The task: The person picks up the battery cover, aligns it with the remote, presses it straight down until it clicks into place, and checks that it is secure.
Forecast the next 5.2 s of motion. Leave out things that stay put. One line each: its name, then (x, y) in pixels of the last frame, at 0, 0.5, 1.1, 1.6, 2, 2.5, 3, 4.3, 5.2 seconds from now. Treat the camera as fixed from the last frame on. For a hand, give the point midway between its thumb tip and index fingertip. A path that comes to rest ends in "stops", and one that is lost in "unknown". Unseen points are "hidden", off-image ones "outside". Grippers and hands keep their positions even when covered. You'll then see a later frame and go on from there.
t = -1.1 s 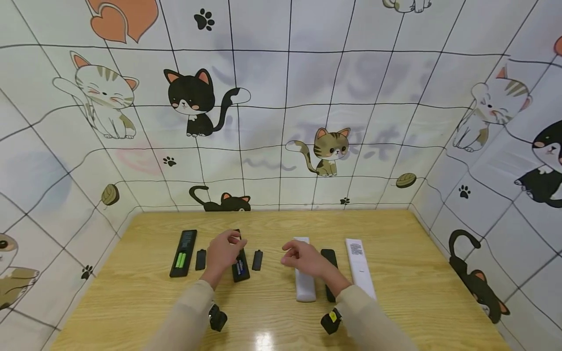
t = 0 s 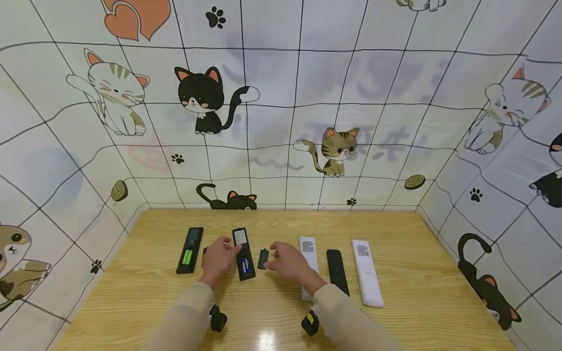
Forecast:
black remote with white label and blue batteries: (243, 253) (243, 253) (243, 254) (243, 254) (243, 253) (244, 253) (244, 252) (277, 260) (282, 263)
small black battery cover: (263, 259) (263, 259) (263, 258) (263, 257) (263, 257) (263, 258) (263, 258) (300, 266) (304, 272)
left hand: (238, 243) (243, 243) (244, 242) (243, 244) (244, 246) (245, 247) (243, 241) (277, 246) (283, 249)
right hand: (271, 256) (269, 253) (266, 255) (265, 257) (265, 257) (265, 258) (266, 253) (301, 259) (306, 265)

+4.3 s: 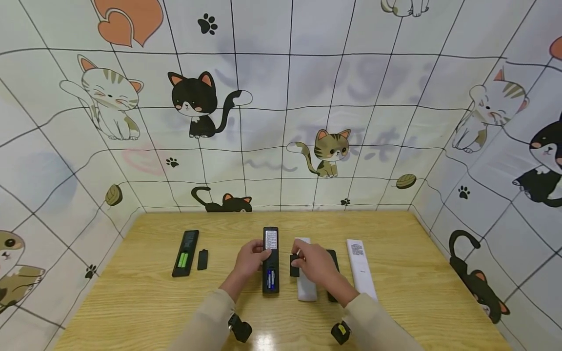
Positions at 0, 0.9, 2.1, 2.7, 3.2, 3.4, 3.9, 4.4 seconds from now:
small black battery cover: (294, 265) (299, 271) (277, 273) (275, 273) (275, 273) (275, 274) (275, 280) (275, 279)
right hand: (295, 259) (301, 264) (278, 268) (276, 269) (276, 270) (276, 271) (276, 278) (277, 277)

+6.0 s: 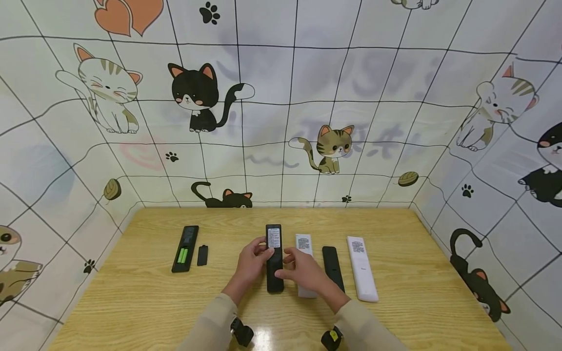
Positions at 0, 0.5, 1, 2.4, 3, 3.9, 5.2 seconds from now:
black remote with white label and blue batteries: (275, 258) (274, 258) (274, 258) (274, 258) (274, 258) (278, 262) (284, 269)
small black battery cover: (275, 277) (274, 277) (274, 277) (275, 277) (275, 278) (279, 281) (284, 285)
left hand: (275, 243) (275, 242) (273, 243) (274, 243) (274, 243) (277, 246) (284, 255)
right hand: (283, 261) (278, 267) (278, 269) (278, 267) (278, 267) (286, 263) (313, 258)

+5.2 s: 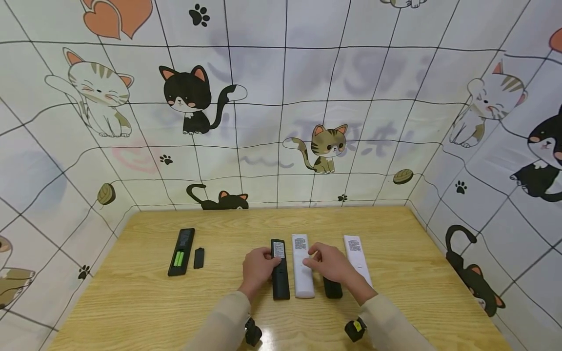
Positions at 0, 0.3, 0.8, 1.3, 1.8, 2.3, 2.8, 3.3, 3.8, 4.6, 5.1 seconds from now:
small black battery cover: (198, 258) (198, 258) (198, 258) (198, 258) (198, 258) (198, 258) (198, 258) (198, 258) (199, 256) (200, 259) (209, 251)
left hand: (281, 256) (280, 255) (279, 255) (255, 245) (226, 241) (188, 238) (175, 243) (179, 243) (183, 244) (185, 243) (191, 236)
right hand: (310, 258) (309, 259) (307, 259) (295, 259) (268, 264) (245, 271) (223, 264) (208, 255) (205, 251) (201, 256) (211, 246)

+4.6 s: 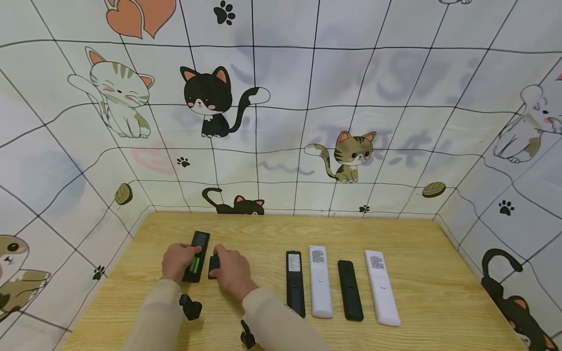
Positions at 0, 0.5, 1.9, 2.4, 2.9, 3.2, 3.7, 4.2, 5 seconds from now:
black remote with green batteries: (197, 256) (204, 253) (259, 267) (271, 274) stops
small black battery cover: (213, 266) (223, 259) (290, 270) (295, 276) (296, 278) (294, 279) (278, 283) (274, 285) (271, 285)
left hand: (199, 248) (205, 242) (260, 252) (271, 259) stops
right hand: (215, 263) (225, 254) (292, 263) (297, 272) (298, 275) (295, 276) (281, 277) (276, 276) (273, 281)

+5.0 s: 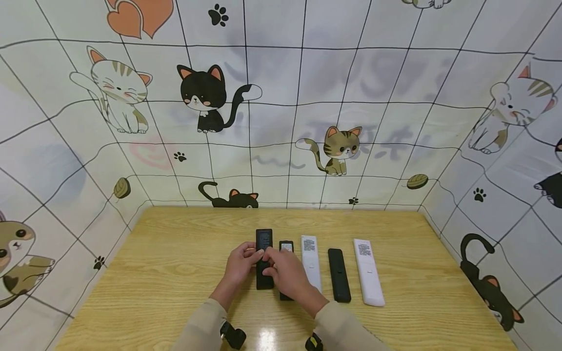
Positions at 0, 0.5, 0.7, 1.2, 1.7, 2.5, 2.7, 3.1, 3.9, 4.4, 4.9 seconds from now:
right hand: (266, 267) (267, 267) (267, 266) (267, 267) (273, 256) (270, 262) stops

